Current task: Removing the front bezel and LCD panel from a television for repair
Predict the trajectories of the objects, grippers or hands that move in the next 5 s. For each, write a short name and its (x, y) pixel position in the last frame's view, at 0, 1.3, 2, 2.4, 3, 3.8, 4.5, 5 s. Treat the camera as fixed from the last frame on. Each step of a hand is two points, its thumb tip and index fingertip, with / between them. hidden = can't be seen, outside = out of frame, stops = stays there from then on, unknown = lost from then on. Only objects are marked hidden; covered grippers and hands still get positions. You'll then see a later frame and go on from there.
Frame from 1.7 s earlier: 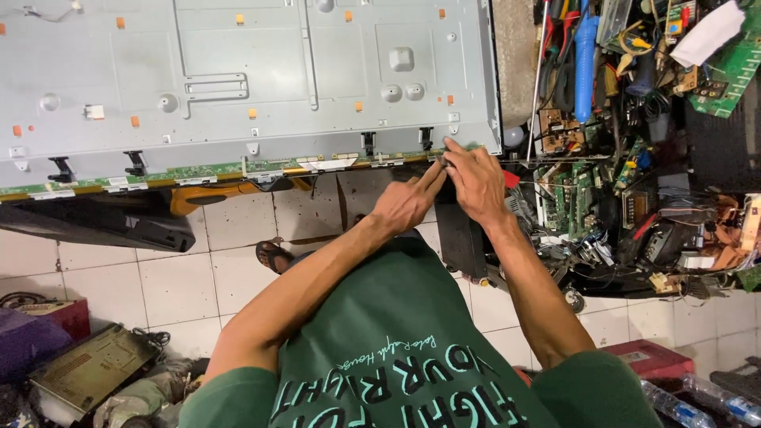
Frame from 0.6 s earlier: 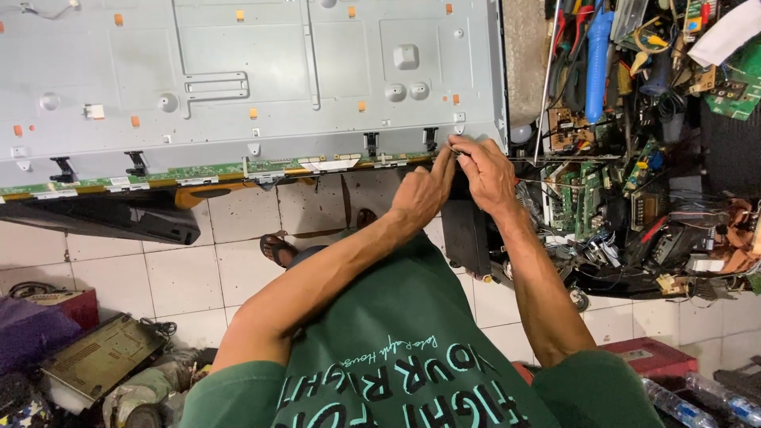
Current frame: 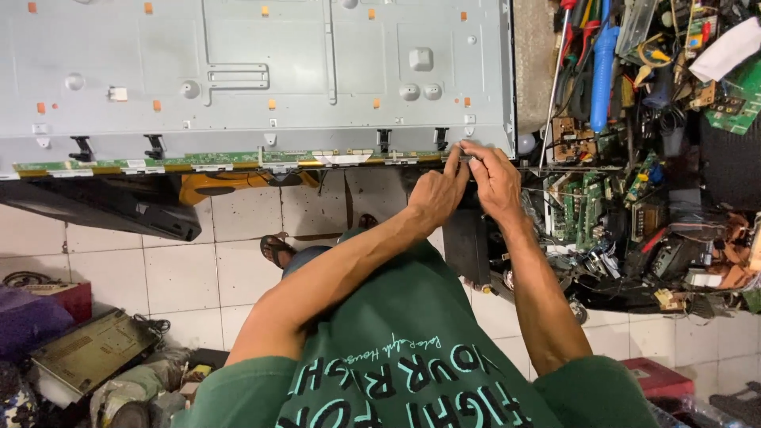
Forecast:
red utility knife: hidden hidden (519, 178) (514, 177) (506, 176) (496, 190) hidden hidden
small metal pry tool: (465, 157) (481, 155) (468, 144) (464, 152) (451, 147) (449, 146) (447, 139) (471, 158)
left hand: (445, 190)/(463, 164) (387, 148)/(382, 147) (380, 152)/(380, 146) (380, 152)/(380, 145) (383, 150)/(381, 146) (382, 150)/(381, 148) (384, 146)/(379, 150) (387, 153)/(379, 135)
right hand: (471, 157)/(463, 148) (466, 156)/(470, 150) (458, 146)/(462, 142) (452, 151)/(456, 144) (442, 145)/(444, 142) (439, 145)/(448, 143) (436, 141)/(450, 150) (459, 161)/(463, 148)

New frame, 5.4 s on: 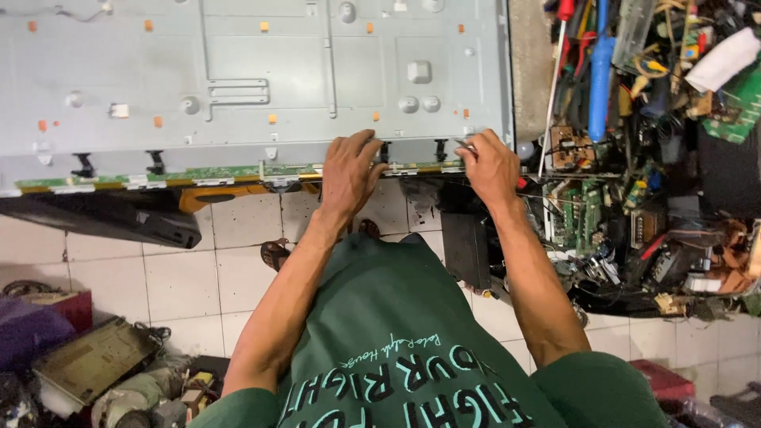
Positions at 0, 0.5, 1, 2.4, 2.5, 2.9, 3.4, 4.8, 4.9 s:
red utility knife: (521, 183) (466, 196) (462, 180) (162, 211) (163, 212) (170, 210) (170, 212) (162, 228) (160, 228)
small metal pry tool: (464, 145) (402, 175) (403, 154) (69, 204) (73, 204) (79, 203) (81, 203) hidden hidden
left hand: (387, 165)/(380, 145) (353, 205)/(357, 193) (286, 209)/(285, 190) (62, 206)/(59, 197) (66, 206)/(63, 196) (87, 203)/(75, 194) (77, 202)/(64, 192) (84, 197)/(79, 191) (85, 197)/(81, 191)
right hand: (456, 151)/(466, 147) (395, 182)/(403, 172) (402, 158)/(404, 155) (67, 208)/(77, 202) (69, 207)/(82, 200) (76, 208)/(89, 201) (74, 206)/(92, 201) (76, 202)/(89, 204) (75, 202)/(87, 205)

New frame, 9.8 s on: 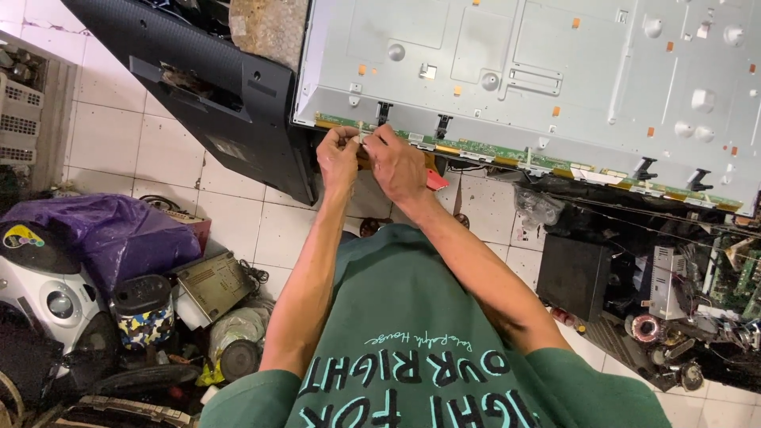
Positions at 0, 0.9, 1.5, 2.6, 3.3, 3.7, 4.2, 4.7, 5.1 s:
red utility knife: (435, 181) (430, 183) (453, 196) (510, 258) (547, 250) outside outside outside outside
small metal pry tool: hidden (374, 140) (392, 153) (462, 216) hidden hidden hidden hidden (460, 117)
left hand: (354, 139)/(356, 133) (357, 141)/(364, 133) (361, 136)/(356, 125) (369, 108)/(344, 58) (364, 111)/(332, 66) (369, 106)/(312, 67) (369, 107)/(311, 69) (362, 119)/(309, 73) (435, 149)/(418, 133)
right hand: (364, 145)/(373, 153) (364, 143)/(368, 144) (390, 159)/(387, 153) (458, 215)/(450, 208) (552, 232)/(538, 232) outside outside (485, 131)/(481, 128) (445, 116)/(453, 118)

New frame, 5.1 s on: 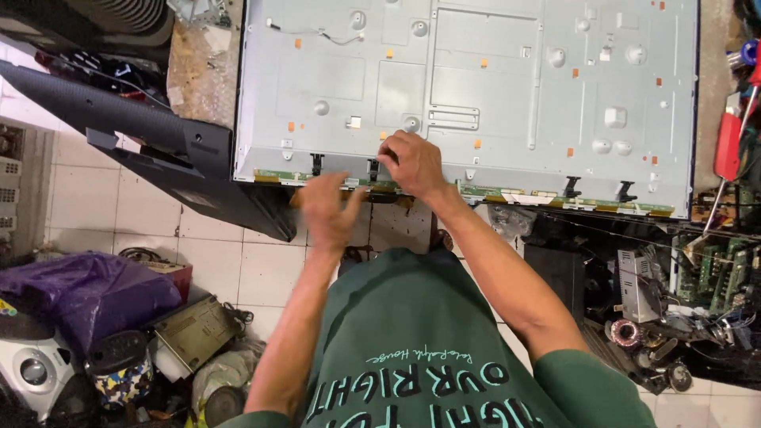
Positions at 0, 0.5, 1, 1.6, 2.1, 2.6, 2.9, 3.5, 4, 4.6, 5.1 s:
black plastic clip: (317, 164) (317, 164) (317, 164) (317, 164) (317, 164) (313, 166) (315, 165) (315, 166) (315, 160) (312, 138) (370, 113)
black plastic clip: (373, 169) (374, 171) (373, 169) (374, 153) (375, 128) (375, 128) (375, 128) (375, 128) (375, 128) (375, 130) (375, 113)
small metal pry tool: (390, 155) (383, 164) (391, 157) (392, 151) (403, 133) (375, 141) (359, 146) (328, 156) (331, 154) (362, 140) (389, 129)
left hand: (369, 187)/(351, 175) (379, 178)/(372, 173) (381, 175)/(371, 172) (380, 161)/(372, 158) (381, 135)/(361, 126) (325, 173)/(309, 167) (324, 170)/(312, 168) (324, 171)/(313, 169) (325, 166)/(314, 163) (321, 146)/(310, 143) (364, 114)/(367, 108)
right hand: (375, 156)/(384, 156) (373, 163)/(378, 163) (381, 155)/(380, 156) (379, 151)/(373, 144) (396, 134)/(391, 119) (322, 153)/(318, 157) (319, 154)/(317, 161) (318, 159)/(318, 158) (319, 154)/(313, 150) (372, 132)/(381, 119) (371, 126)/(373, 119)

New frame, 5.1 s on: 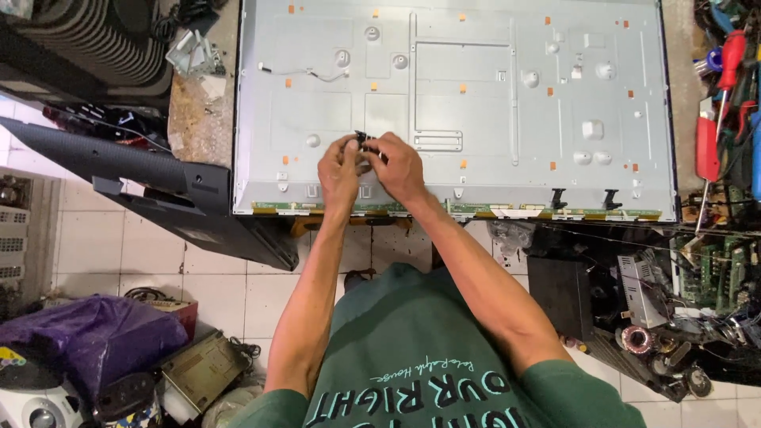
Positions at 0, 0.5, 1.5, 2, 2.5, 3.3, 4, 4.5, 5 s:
black plastic clip: (359, 141) (233, 136) (210, 138) (210, 136) (210, 136) (210, 136) (210, 136) (210, 136) hidden
black plastic clip: (364, 140) (237, 136) (203, 140) (205, 135) (205, 135) (205, 135) (205, 135) hidden hidden
black plastic clip: (558, 199) (558, 199) (558, 199) (558, 199) (558, 199) (556, 192) (563, 190) (574, 193) hidden
small metal pry tool: (378, 155) (417, 175) hidden hidden hidden hidden hidden hidden hidden
left hand: (353, 143)/(356, 136) (234, 138)/(229, 135) (185, 138)/(190, 126) (196, 126)/(183, 118) (454, 184)/(454, 168) (563, 205)/(555, 203) (570, 203)/(564, 199) (583, 202)/(579, 198) (594, 209)/(593, 207)
right hand: (361, 153)/(363, 146) (398, 176)/(398, 159) (569, 224)/(571, 216) (573, 204)/(578, 195) (559, 189)/(562, 192) (565, 187)/(576, 190) (604, 176)/(599, 173) (612, 191)/(615, 193) (606, 188)/(617, 191)

